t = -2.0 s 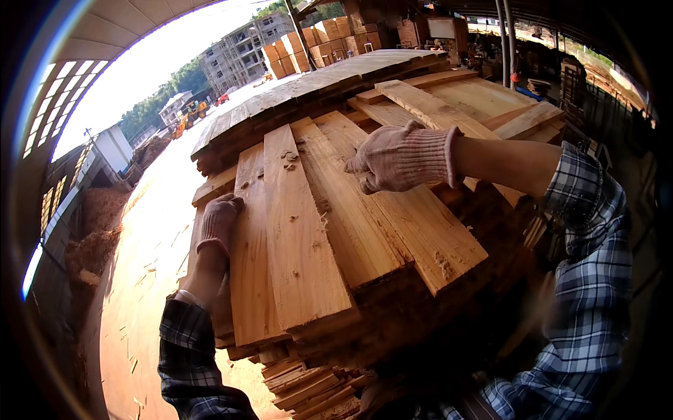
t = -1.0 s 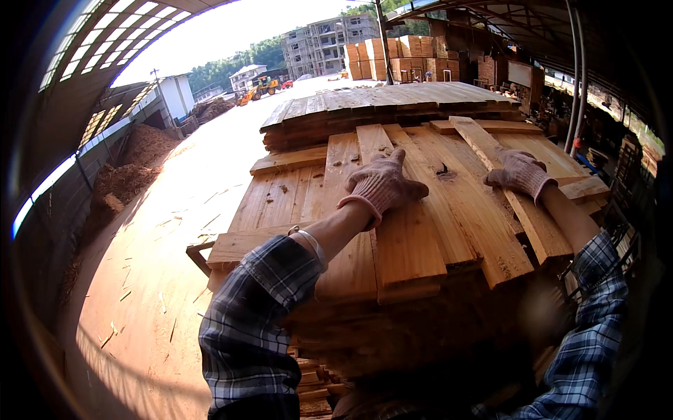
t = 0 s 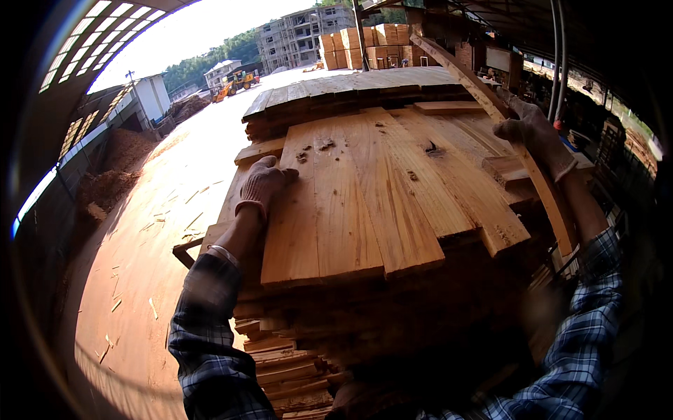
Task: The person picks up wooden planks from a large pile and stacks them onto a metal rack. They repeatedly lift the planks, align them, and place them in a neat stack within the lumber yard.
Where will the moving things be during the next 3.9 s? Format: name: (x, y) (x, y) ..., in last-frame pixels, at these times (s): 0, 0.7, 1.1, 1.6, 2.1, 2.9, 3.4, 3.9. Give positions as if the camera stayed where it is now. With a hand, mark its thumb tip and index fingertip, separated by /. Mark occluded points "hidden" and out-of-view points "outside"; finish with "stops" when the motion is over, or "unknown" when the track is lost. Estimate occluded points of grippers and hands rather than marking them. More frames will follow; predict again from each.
long narrow wooden plank: (510, 126) (432, 252) (400, 248) (317, 209) (254, 201) (257, 199) (213, 233) hidden
left hand: (294, 176)/(280, 165) (246, 185)/(260, 174) (218, 183)/(237, 171) (316, 215)/(312, 175) (249, 178)/(250, 182) (247, 179)/(247, 178) (264, 272)/(236, 227) (189, 358)/(180, 344)
right hand: (498, 129)/(493, 101) (454, 244)/(439, 236) (460, 253)/(440, 235) (320, 157)/(313, 127) (406, 201)/(407, 176) (411, 200)/(407, 176) (410, 188)/(408, 171) (434, 224)/(426, 190)

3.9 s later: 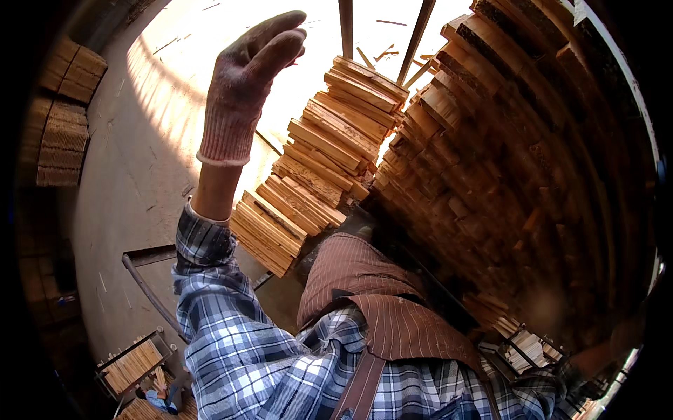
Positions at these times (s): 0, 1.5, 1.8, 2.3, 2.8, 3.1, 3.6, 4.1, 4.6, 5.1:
flat wooden plank: hidden (337, 137) (328, 143) (315, 154) (299, 171) (277, 81) hidden hidden hidden hidden
smooth wooden plank with end knot: hidden (340, 130) (332, 139) (320, 154) (306, 169) (286, 78) hidden hidden hidden hidden
pale wooden plank: hidden (345, 121) (337, 138) (326, 164) (319, 183) (297, 90) outside hidden hidden (648, 296)
wide light wooden plank: hidden (341, 125) (334, 137) (323, 154) (311, 169) (290, 76) hidden hidden hidden hidden
left hand: (296, 46)/(294, 23) (329, 156)/(334, 157) (336, 151)/(337, 156) (322, 166)/(322, 173) (299, 175)/(303, 182) (272, 120)/(278, 117) outside unknown
right hand: (638, 273)/(652, 249) (380, 143)/(388, 141) (363, 162)/(366, 161) (333, 169)/(337, 172) (320, 164)/(314, 175) (289, 92)/(299, 88) unknown

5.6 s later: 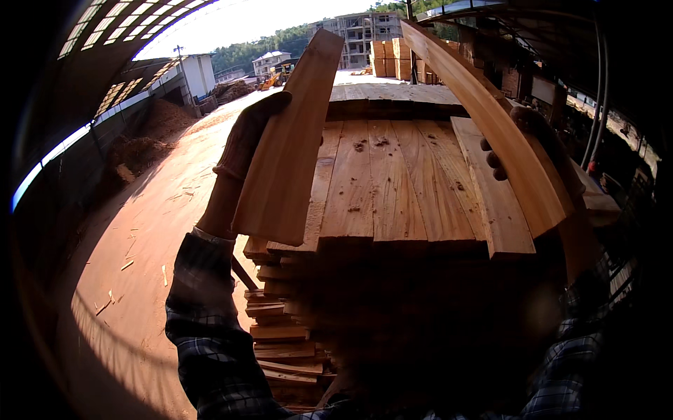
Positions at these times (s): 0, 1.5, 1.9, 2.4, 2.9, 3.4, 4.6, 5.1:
flat wooden plank: (291, 142) (361, 143) stops
smooth wooden plank with end knot: (489, 126) (415, 179) (449, 113) (397, 192) (425, 175) (470, 205) (392, 213) (404, 220)
pale wooden plank: (490, 189) (490, 189) (490, 189) (490, 189) (532, 191) (635, 189) (379, 114) (404, 120)
wide light wooden plank: (500, 121) (587, 183) stops
left hand: (304, 94)/(324, 105) (358, 219)/(372, 121) (350, 255)/(344, 210) (351, 211)/(377, 170) (388, 201)/(396, 157) (450, 231)/(444, 185) (315, 246)/(317, 198) (317, 237)/(321, 185)
right hand: (529, 115)/(503, 128) (431, 221)/(415, 143) (450, 146)/(454, 80) (456, 151)/(467, 133) (515, 147)/(514, 144) (623, 128)/(611, 110) (406, 132)/(386, 115) (408, 129)/(386, 116)

